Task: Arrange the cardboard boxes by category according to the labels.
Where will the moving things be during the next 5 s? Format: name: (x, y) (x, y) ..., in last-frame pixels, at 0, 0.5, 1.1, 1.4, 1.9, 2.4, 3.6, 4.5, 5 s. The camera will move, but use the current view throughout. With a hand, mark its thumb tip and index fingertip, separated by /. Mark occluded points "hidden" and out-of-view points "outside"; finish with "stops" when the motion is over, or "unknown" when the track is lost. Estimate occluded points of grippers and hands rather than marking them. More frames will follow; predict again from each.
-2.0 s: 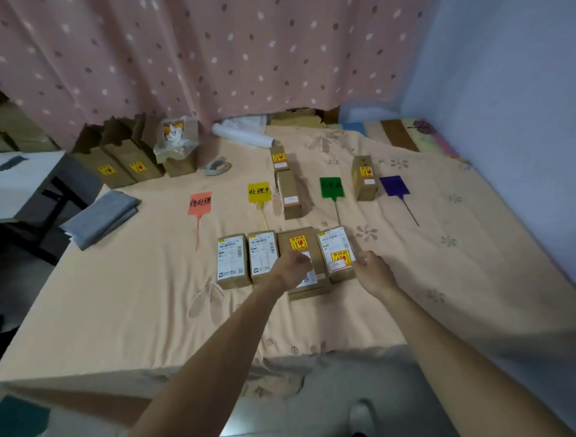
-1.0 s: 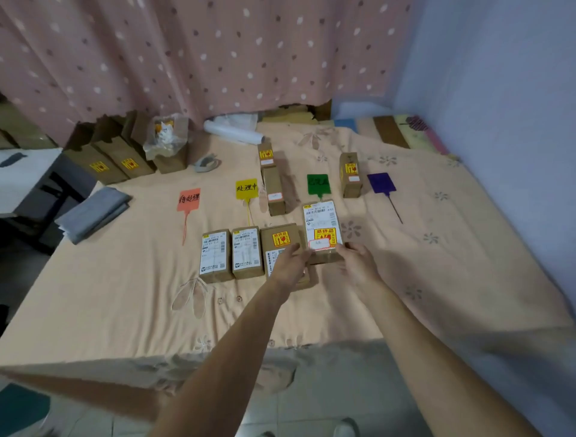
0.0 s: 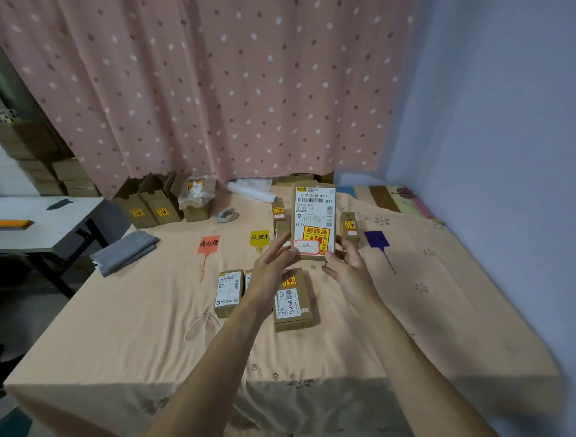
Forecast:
small cardboard box with white shipping label and yellow fragile sticker on top: (314, 222) (325, 236) (406, 238) (410, 235) (408, 227) (406, 233) stops
large flat cardboard box with barcode label: (292, 299) (292, 299) (292, 299) (292, 299) (292, 299) (292, 299) (292, 299) (292, 300) (292, 262)
left hand: (297, 248)/(295, 232) (308, 258)/(307, 247) (413, 253)/(411, 247) (420, 241)/(416, 242) (422, 232)/(414, 234) (414, 240)/(401, 239) (279, 298)/(281, 305) (282, 316)/(277, 324) (278, 293)/(279, 294)
right hand: (325, 249)/(330, 235) (335, 259)/(338, 250) (421, 250)/(415, 247) (424, 244)/(418, 243) (421, 236)/(417, 236) (421, 239)/(425, 245) (335, 302)/(336, 311) (312, 312)/(314, 317) (318, 279)/(319, 278)

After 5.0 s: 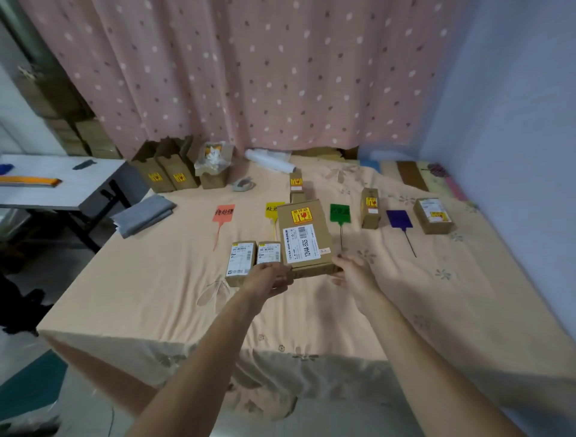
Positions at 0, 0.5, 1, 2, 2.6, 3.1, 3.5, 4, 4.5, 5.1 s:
large flat cardboard box with barcode label: (305, 238) (312, 181) (331, 183) (335, 172) (365, 195) (425, 250) (458, 258) (451, 244) (448, 245) (452, 245)
left hand: (288, 269)/(288, 270) (294, 226)/(285, 218) (316, 231)/(299, 214) (310, 212)/(323, 191) (346, 236)/(354, 214) (425, 276)/(434, 266) (478, 264)/(484, 264) (491, 250)/(487, 244) (486, 247)/(449, 249) (429, 235)/(426, 241)
right hand: (331, 258)/(333, 257) (339, 225)/(329, 217) (347, 220)/(343, 215) (307, 234)/(344, 205) (356, 241)/(378, 223) (436, 268)/(448, 261) (479, 269)/(476, 261) (472, 262)/(465, 254) (470, 255)/(470, 250) (442, 224)/(446, 213)

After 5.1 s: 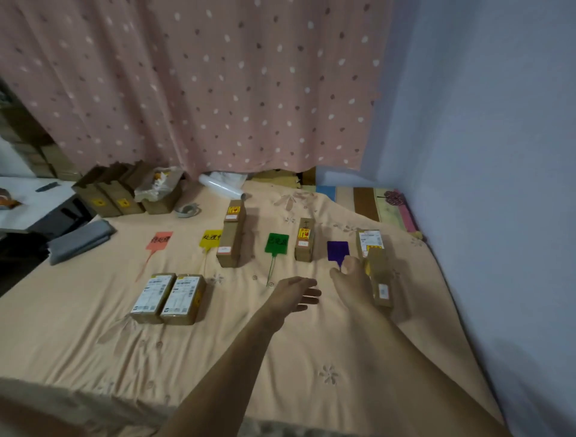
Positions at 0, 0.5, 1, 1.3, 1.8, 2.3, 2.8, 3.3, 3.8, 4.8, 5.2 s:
small cardboard box with shipping label and handwritten side: (184, 299) (184, 299) (184, 299) (184, 299) (180, 300) (172, 292) (127, 283) (132, 282) (141, 294) (46, 266) (83, 238)
left hand: (314, 280)/(317, 286) (179, 294)/(190, 297) (128, 331)/(134, 333) (155, 331)/(156, 321) (163, 325)/(163, 319) (138, 308)/(138, 311) (72, 326)/(81, 311) (92, 340)/(70, 311) (120, 366)/(72, 333) (28, 315)/(16, 303) (62, 265)/(70, 268)
right hand: (332, 268)/(344, 254) (204, 298)/(201, 299) (147, 338)/(147, 339) (155, 329)/(154, 334) (173, 315)/(175, 311) (171, 308)/(179, 306) (113, 319)/(110, 303) (120, 324)/(128, 302) (142, 329)/(126, 316) (59, 289)/(32, 286) (103, 257)/(94, 256)

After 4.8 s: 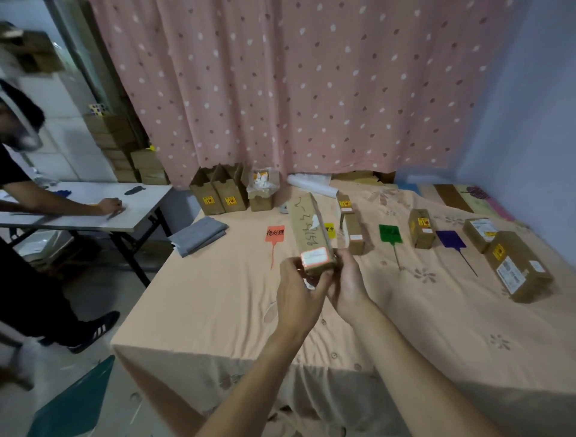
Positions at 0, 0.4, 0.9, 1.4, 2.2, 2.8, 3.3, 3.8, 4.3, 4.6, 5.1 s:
small cardboard box with shipping label and handwritten side: (311, 234) (293, 218) (297, 203) (296, 219) stops
small cardboard box with shipping label and fragile sticker on its side: (309, 284) (309, 284) (309, 284) (309, 284) (309, 284) (309, 284) (309, 284) (308, 286) (321, 267) (345, 225) (370, 198)
left hand: (330, 270)/(308, 262) (310, 236)/(298, 242) (305, 214)/(298, 218) (303, 225)/(294, 231) (286, 239)/(285, 243) (283, 272)/(286, 277) (290, 281)/(288, 278) (302, 293)/(300, 298) (325, 278)/(319, 287) (349, 242)/(337, 254) (371, 227)/(384, 222)
right hand: (332, 252)/(309, 250) (311, 234)/(298, 235) (304, 215)/(298, 215) (300, 226)/(297, 231) (309, 229)/(311, 233) (322, 255)/(327, 257) (318, 294)/(319, 294) (319, 296)/(316, 298) (341, 290)/(342, 279) (366, 245)/(376, 242) (377, 228)/(409, 203)

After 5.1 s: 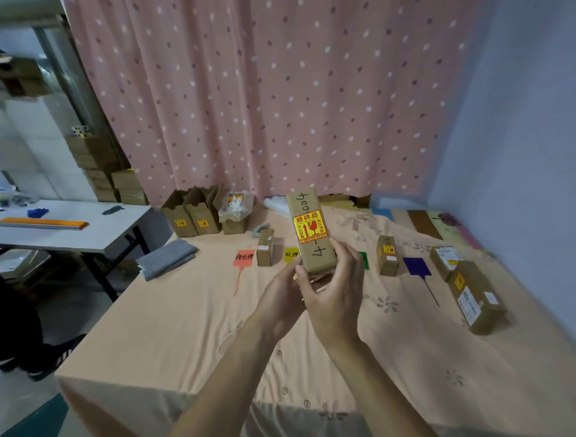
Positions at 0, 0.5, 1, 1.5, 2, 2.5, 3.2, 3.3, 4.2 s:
small cardboard box with shipping label and fragile sticker on its side: (311, 231) (317, 239) (319, 241) (309, 254) (326, 291) (338, 304) (324, 292) (324, 291) (320, 287)
left hand: (303, 261)/(320, 255) (335, 268)/(297, 248) (350, 284)/(307, 248) (326, 293)/(302, 267) (340, 314)/(328, 302) (356, 315)/(343, 308) (336, 304)/(328, 295) (335, 305)/(330, 296) (318, 301)/(310, 290)
right hand: (301, 264)/(333, 239) (335, 253)/(327, 248) (333, 260)/(305, 260) (330, 269)/(310, 268) (340, 309)/(326, 311) (350, 306)/(341, 307) (322, 301)/(323, 299) (322, 301)/(323, 298) (318, 293)/(320, 297)

